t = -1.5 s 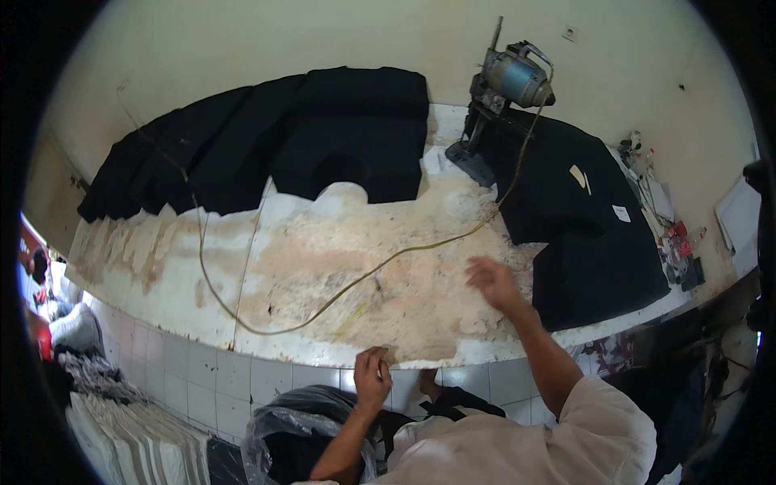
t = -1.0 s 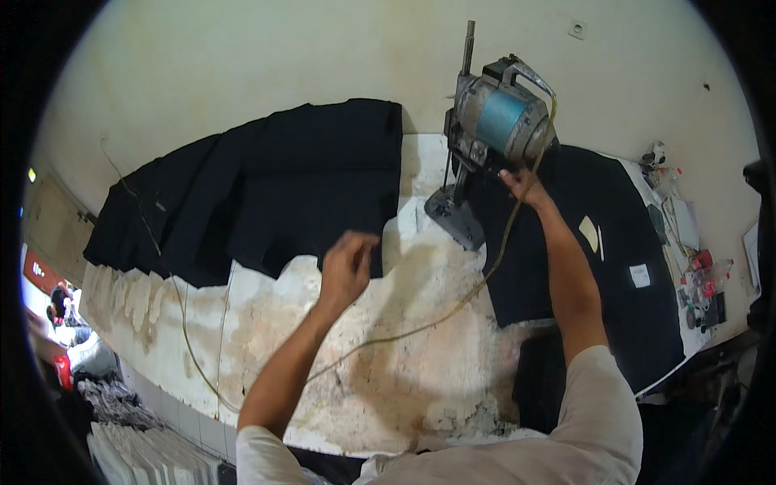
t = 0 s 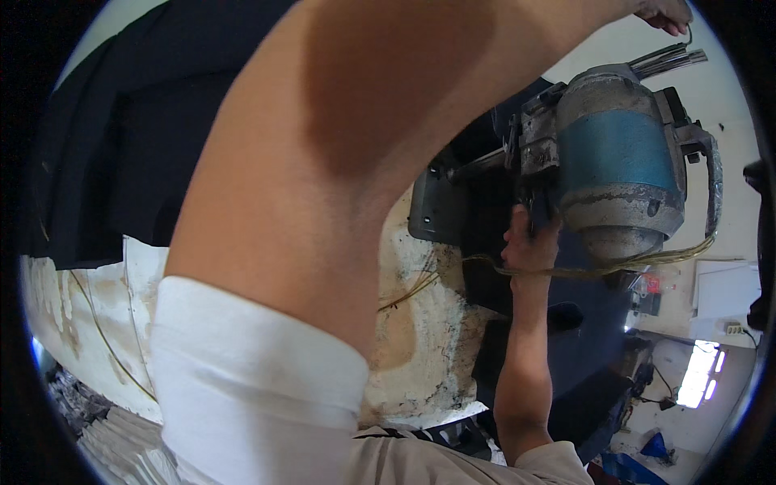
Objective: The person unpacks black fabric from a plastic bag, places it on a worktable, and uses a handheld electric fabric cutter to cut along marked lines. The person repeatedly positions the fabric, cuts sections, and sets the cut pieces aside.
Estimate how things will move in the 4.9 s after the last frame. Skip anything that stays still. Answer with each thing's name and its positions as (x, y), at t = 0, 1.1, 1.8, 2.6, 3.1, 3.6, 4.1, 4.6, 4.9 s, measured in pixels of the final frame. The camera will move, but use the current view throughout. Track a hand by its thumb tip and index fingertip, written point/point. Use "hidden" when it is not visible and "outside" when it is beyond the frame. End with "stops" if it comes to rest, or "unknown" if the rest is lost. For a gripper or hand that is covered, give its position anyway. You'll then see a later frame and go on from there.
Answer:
electric fabric cutter with blue motor: (588, 164) (570, 136) (562, 125) (570, 130) (561, 124) (565, 124) (566, 120) (565, 119) (561, 113)
left hand: (686, 21)/(684, 32) (644, 2)/(640, 17) (460, 119)/(488, 120) (453, 125)/(486, 121) (450, 125)/(486, 121) (450, 126)/(486, 120) (447, 108)/(482, 106) stops
right hand: (522, 204)/(541, 200) (513, 188)/(531, 186) (511, 188)/(534, 186) (514, 186)/(545, 179) (512, 185)/(539, 181) (512, 182)/(541, 177) (511, 180)/(545, 172) (514, 171)/(538, 165) (510, 162)/(531, 162)

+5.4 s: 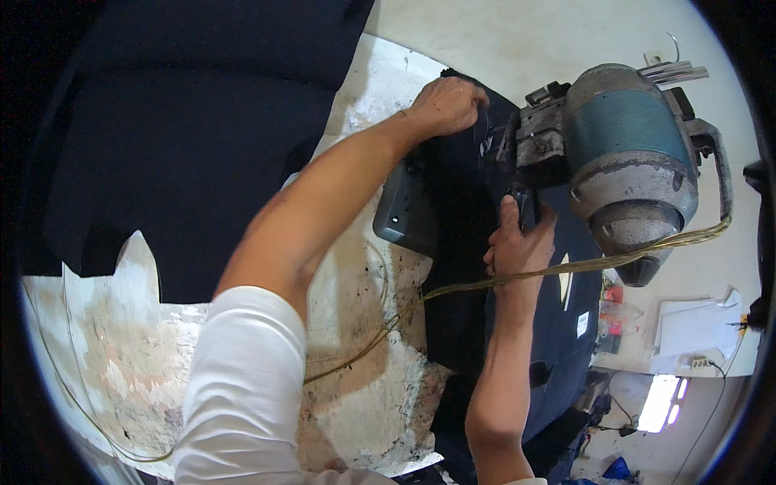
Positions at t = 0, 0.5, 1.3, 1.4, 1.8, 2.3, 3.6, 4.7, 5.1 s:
electric fabric cutter with blue motor: (594, 155) (599, 143) (599, 131) (599, 129) (596, 123) (595, 118) (591, 106) (585, 96) (583, 91)
left hand: (470, 108)/(480, 105) (476, 96)/(465, 75) unknown
right hand: (507, 200)/(529, 211) (511, 186)/(531, 195) (511, 171)/(536, 183) (510, 171)/(536, 182) (514, 167)/(528, 177) (511, 160)/(537, 170) (514, 145)/(534, 155) (510, 131)/(533, 146) (511, 128)/(527, 144)

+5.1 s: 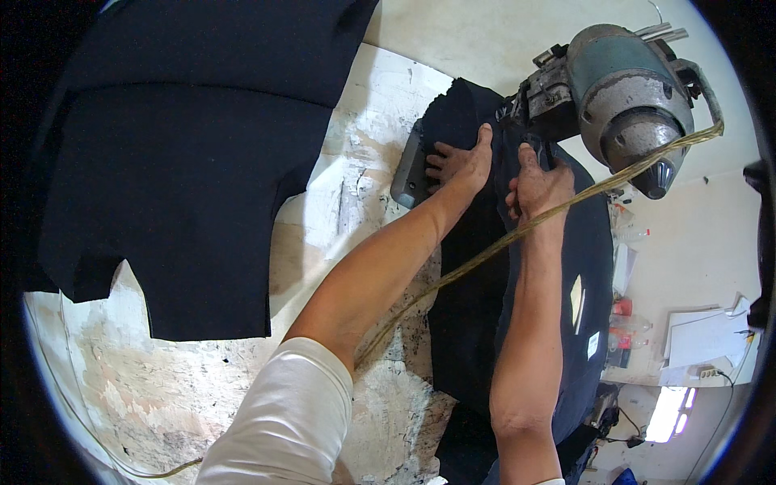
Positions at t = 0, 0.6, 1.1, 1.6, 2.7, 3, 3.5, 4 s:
electric fabric cutter with blue motor: (600, 103) (601, 98) (602, 93) (605, 88) (606, 80) (606, 79) (604, 77) (600, 64)
bundle of black fabric offcuts: (458, 136) (458, 136) (458, 136) (458, 136) (458, 136) (458, 136) (458, 136) (468, 123)
right hand: (525, 146)/(541, 162) (523, 140)/(539, 163) (523, 134)/(537, 162) (525, 129)/(526, 156) (526, 117)/(527, 146) (524, 117)/(535, 142) (525, 111)/(534, 127) (545, 97)/(530, 110)

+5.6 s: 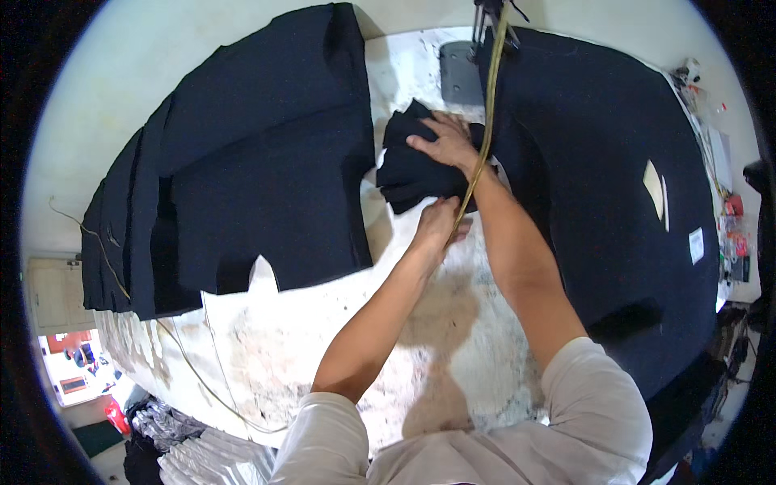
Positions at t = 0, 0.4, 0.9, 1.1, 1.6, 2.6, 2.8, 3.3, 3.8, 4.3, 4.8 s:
yellow power cord: (458, 221) (269, 261) (270, 323) stops
bundle of black fabric offcuts: (424, 158) (448, 302) (403, 360) (367, 390) (333, 433) (355, 465) (357, 465) (372, 456) (360, 454) stops
clear plastic bag of black scraps: hidden hidden (349, 466) (349, 466) (349, 466) (349, 466) (349, 466) (347, 484) outside outside outside
left hand: (444, 193)/(456, 202) (293, 355)/(276, 338) (381, 386)/(359, 381) (346, 415)/(314, 424) (319, 462)/(307, 449) outside outside outside outside (405, 473)/(391, 472) (380, 472)/(377, 467)
right hand: (410, 140)/(426, 120) (433, 291)/(442, 257) (390, 357)/(415, 329) (349, 387)/(368, 362) (309, 446)/(312, 423) outside/(333, 480) (357, 484)/(335, 481) (358, 480)/(348, 479) (328, 466)/(327, 463) (374, 464)/(370, 469) (382, 452)/(379, 448)

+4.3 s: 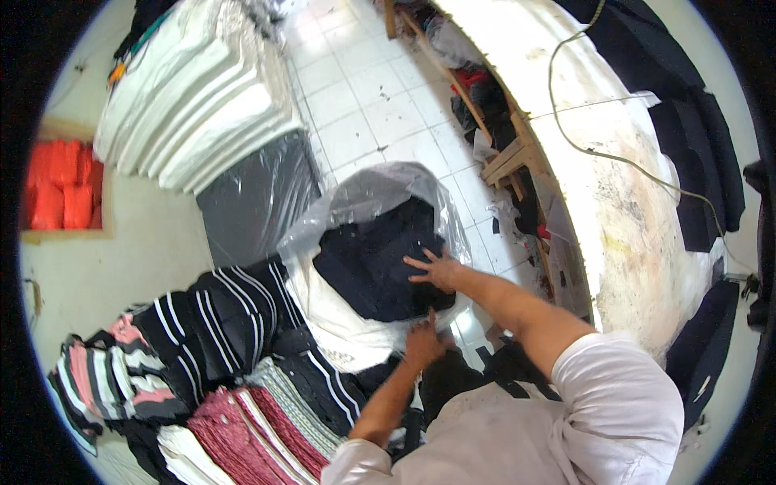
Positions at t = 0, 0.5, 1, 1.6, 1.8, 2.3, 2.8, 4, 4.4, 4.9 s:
electric fabric cutter with blue motor: (752, 291) (752, 291) (752, 291) (752, 291) (752, 291) (752, 291) (755, 283) (733, 322) (713, 344) (718, 336)
yellow power cord: (582, 150) (582, 150) (582, 150) (582, 150) (582, 150) (590, 145) (584, 159) (446, 223) (429, 188) hidden
clear plastic bag of black scraps: (373, 249) (399, 244) (418, 244) (584, 305) stops
left hand: (443, 331)/(433, 313) (434, 300)/(433, 292) (411, 262)/(382, 257) (438, 247)/(422, 235) (428, 236)/(427, 212) (621, 187)/(627, 160) (617, 184)/(622, 165) (482, 229)/(482, 214) (435, 189)/(432, 185) unknown
right hand: (439, 286)/(414, 282) (459, 289)/(450, 282) (475, 281)/(474, 275) (552, 293)/(552, 276) (624, 315)/(628, 301) (727, 284)/(730, 295) (738, 284)/(740, 296) (700, 322)/(696, 327) (675, 354)/(676, 356) (680, 341)/(679, 345)

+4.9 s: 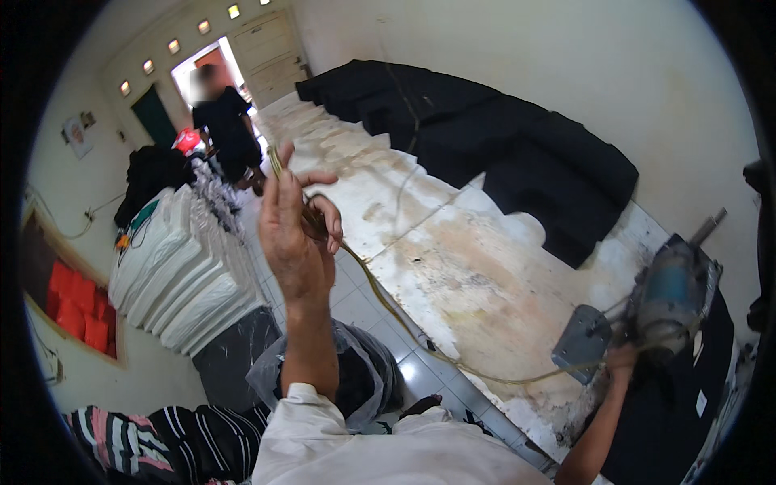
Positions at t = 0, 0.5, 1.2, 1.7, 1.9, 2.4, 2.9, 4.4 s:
electric fabric cutter with blue motor: (657, 306) (646, 305) (652, 303) (661, 316) (660, 314) (647, 366) (644, 377) (649, 368)
yellow power cord: (309, 212) (626, 131) (706, 178) (536, 159) (482, 180) (447, 225) (509, 234) (673, 180)
left hand: (284, 182)/(296, 150) (700, 82)/(683, 89) (710, 160)/(711, 167) (528, 148)/(518, 143) (473, 161)/(472, 166) (449, 207)/(445, 205) (562, 237)/(571, 228) (672, 141)/(681, 121)
right hand: (613, 345)/(619, 348) (599, 336)/(606, 341) (600, 343)/(611, 335) (601, 358)/(602, 368) (600, 360)/(605, 367) (598, 404)/(601, 401) (596, 418)/(602, 412) (590, 410)/(600, 403)

